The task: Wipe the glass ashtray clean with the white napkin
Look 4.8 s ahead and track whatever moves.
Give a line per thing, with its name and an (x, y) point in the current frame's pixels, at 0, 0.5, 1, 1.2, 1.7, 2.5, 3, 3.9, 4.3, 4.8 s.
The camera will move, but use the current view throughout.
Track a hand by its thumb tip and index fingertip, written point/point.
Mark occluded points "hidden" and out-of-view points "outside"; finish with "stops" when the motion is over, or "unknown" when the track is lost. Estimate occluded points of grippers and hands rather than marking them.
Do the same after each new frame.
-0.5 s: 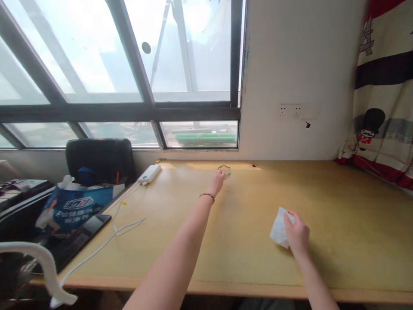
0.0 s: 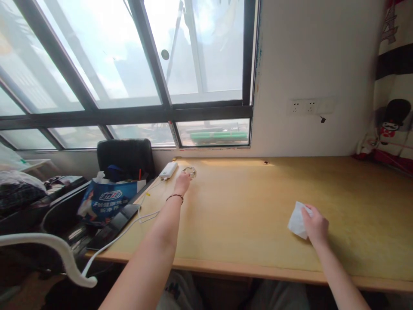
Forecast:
glass ashtray: (190, 173) (194, 174) stops
white napkin: (299, 220) (298, 219) (297, 217) (297, 218) (256, 199) (240, 194) (240, 189) (203, 193) (190, 195) (186, 197)
right hand: (304, 209)/(305, 207) (303, 209)/(305, 207) (304, 207)/(305, 206) (305, 207)/(307, 206) (264, 193)/(266, 191) (249, 197)/(252, 193) (252, 197)/(251, 195) (255, 197)/(251, 196) stops

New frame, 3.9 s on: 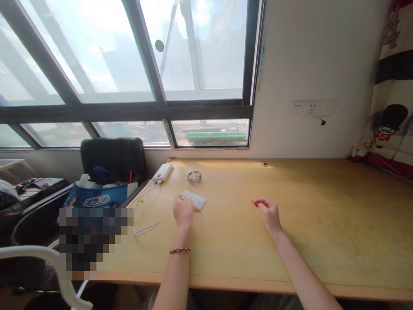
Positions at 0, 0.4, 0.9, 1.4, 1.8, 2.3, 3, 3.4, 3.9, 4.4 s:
white napkin: (203, 199) (188, 201) (184, 204) stops
right hand: (259, 204)/(255, 203) (257, 206)/(252, 206) (258, 203)/(253, 205) (243, 201)/(241, 204) (246, 202)/(244, 207) stops

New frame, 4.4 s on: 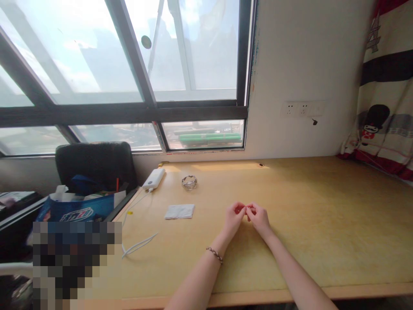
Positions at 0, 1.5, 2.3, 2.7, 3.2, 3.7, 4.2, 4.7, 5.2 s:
left hand: (246, 208)/(248, 210) (247, 208)/(251, 208) (245, 206)/(245, 215) (245, 206)/(245, 216) (245, 205)/(248, 215) (245, 205)/(246, 221) (244, 205)/(248, 220) (243, 205)/(247, 220) (239, 203)/(241, 206)

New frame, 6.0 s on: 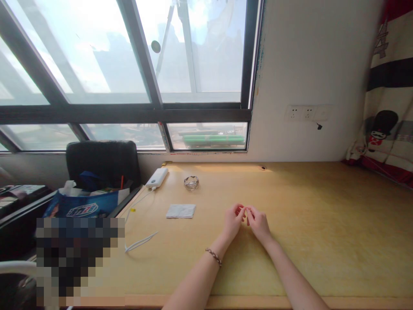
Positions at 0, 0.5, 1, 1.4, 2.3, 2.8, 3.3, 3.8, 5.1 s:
white napkin: (181, 211) (181, 211) (181, 211) (181, 211) (181, 211) (181, 211) (181, 211) (211, 205) (245, 206)
left hand: (246, 209)/(246, 210) (246, 210)/(248, 213) (246, 210)/(248, 214) (246, 210)/(248, 213) (245, 211)/(248, 214) (245, 210)/(247, 214) (209, 201)/(207, 196) (213, 199)/(214, 200) (243, 207)/(242, 210)

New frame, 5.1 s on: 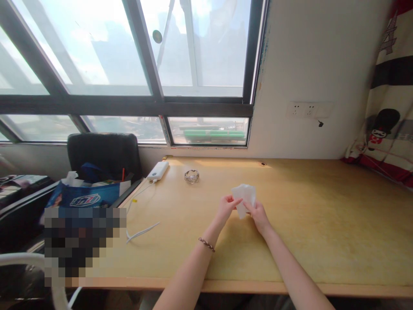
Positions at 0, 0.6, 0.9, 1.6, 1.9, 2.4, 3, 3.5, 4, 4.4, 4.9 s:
glass ashtray: (192, 176) (192, 176) (192, 176) (192, 176) (192, 176) (192, 176) (199, 178) (250, 192) (244, 197) (234, 192) (237, 193)
white napkin: (244, 198) (238, 202) (238, 202) (238, 200) (238, 198) (248, 196) (248, 198) (257, 199) (248, 204) (247, 205) (242, 206)
left hand: (242, 199)/(241, 202) (230, 195)/(232, 194) (230, 196)/(233, 195) (230, 195)/(235, 194) (232, 196)/(235, 194) (210, 188)/(210, 182) (203, 185)/(204, 183) (248, 207)/(254, 203) (245, 205)/(242, 195) (238, 199)/(230, 192) (244, 204)/(233, 192)
right hand: (245, 203)/(244, 198) (279, 204)/(274, 198) unknown

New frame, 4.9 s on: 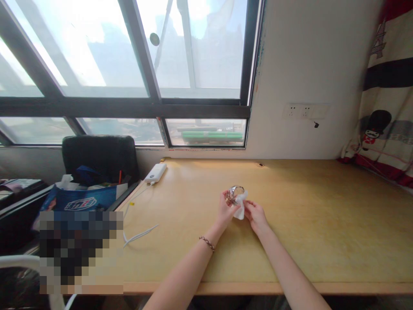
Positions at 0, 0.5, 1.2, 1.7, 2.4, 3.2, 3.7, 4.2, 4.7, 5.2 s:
glass ashtray: (236, 195) (238, 197) (244, 199) (238, 194) (246, 199) (243, 200) (242, 201) (238, 204) (238, 210) (240, 207)
white napkin: (240, 207) (248, 200) (245, 206) (239, 209) (244, 207) (237, 211) (242, 208) (241, 212) (242, 209) (249, 206)
left hand: (242, 205)/(232, 193) (244, 207)/(237, 192) (241, 202)/(244, 197) (237, 199)/(239, 193) (240, 200)/(247, 201) unknown
right hand: (245, 202)/(245, 201) (251, 198)/(249, 199) (249, 200)/(248, 206) (245, 201)/(242, 203) (250, 201)/(248, 210) (241, 204)/(241, 206) (247, 202)/(247, 214) (244, 202)/(246, 210) (248, 205)/(243, 200) (250, 198)/(249, 196)

